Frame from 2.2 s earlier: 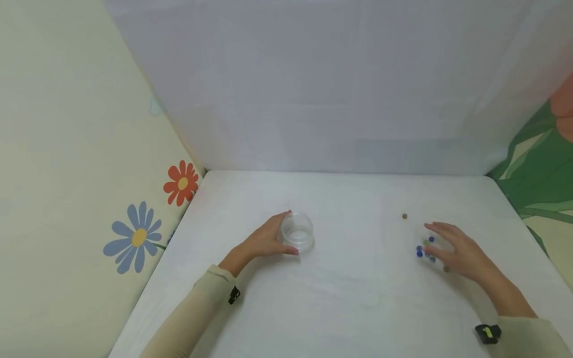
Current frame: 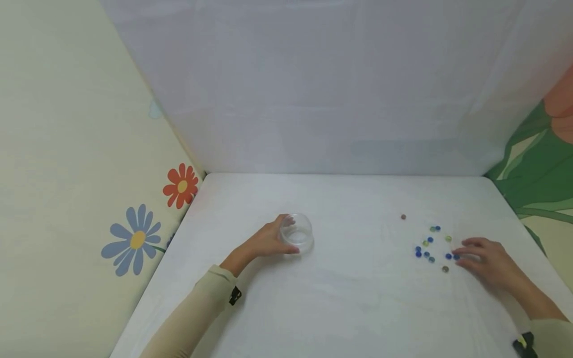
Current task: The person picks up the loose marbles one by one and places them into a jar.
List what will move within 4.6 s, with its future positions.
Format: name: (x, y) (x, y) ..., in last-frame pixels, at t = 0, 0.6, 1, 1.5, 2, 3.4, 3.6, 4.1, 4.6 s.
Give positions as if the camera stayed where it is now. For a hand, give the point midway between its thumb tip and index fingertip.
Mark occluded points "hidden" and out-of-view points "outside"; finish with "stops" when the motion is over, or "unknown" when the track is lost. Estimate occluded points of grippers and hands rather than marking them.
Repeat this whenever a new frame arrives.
blue glass marble: (457, 257) (454, 248) (447, 243) (431, 239) (414, 236) (363, 229) (357, 228) (342, 227) (328, 227)
right hand: (447, 258) (444, 251) (436, 245) (421, 240) (403, 237) (352, 230) (347, 230) (331, 229) (317, 230)

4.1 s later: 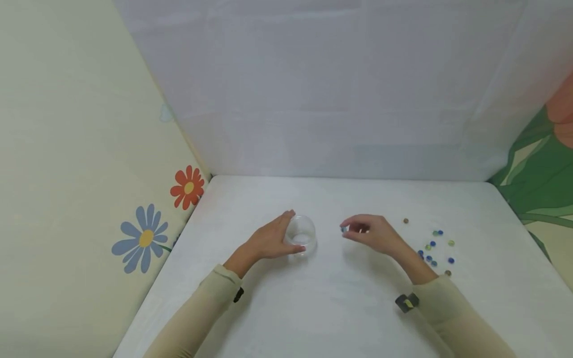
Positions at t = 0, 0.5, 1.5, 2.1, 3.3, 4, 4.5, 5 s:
blue glass marble: (344, 229) (331, 229) (313, 229) hidden (311, 250) stops
right hand: (333, 231) (320, 231) (302, 232) (296, 230) (312, 229) (328, 230) (339, 231) (353, 230)

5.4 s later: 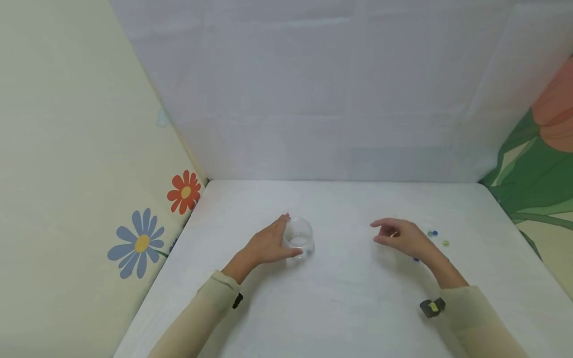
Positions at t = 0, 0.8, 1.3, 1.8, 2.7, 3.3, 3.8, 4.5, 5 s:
right hand: (363, 232) (394, 236) (413, 237) (428, 237) (440, 242) stops

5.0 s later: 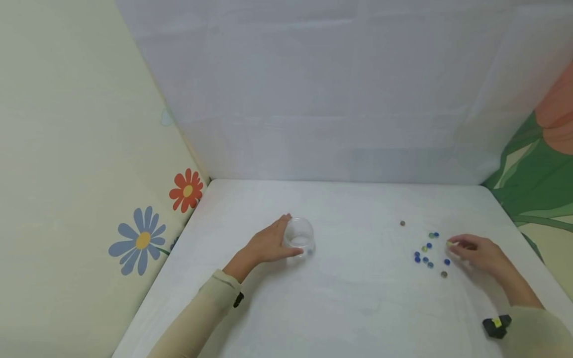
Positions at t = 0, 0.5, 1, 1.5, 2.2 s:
yellow-green glass marble: (449, 244) (441, 242) (430, 240) (420, 240) (406, 246)
right hand: (440, 244) (432, 242) (420, 241) (410, 242) (395, 247)

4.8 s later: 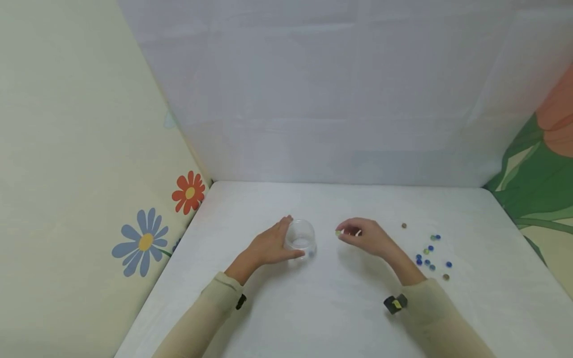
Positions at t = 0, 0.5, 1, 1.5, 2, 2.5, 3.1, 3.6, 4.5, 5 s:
yellow-green glass marble: (338, 233) (325, 231) (313, 230) (308, 228) hidden hidden hidden hidden hidden hidden
right hand: (329, 235) (314, 234) (304, 231) (297, 230) (296, 230) (302, 230) (320, 228) (334, 230) (366, 233) (380, 233)

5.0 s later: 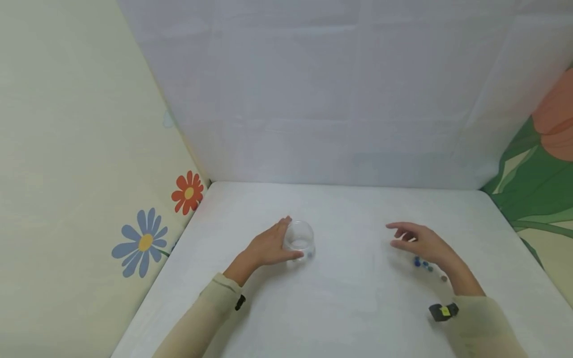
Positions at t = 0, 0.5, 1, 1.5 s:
right hand: (379, 234) (389, 233) (401, 231) (415, 231)

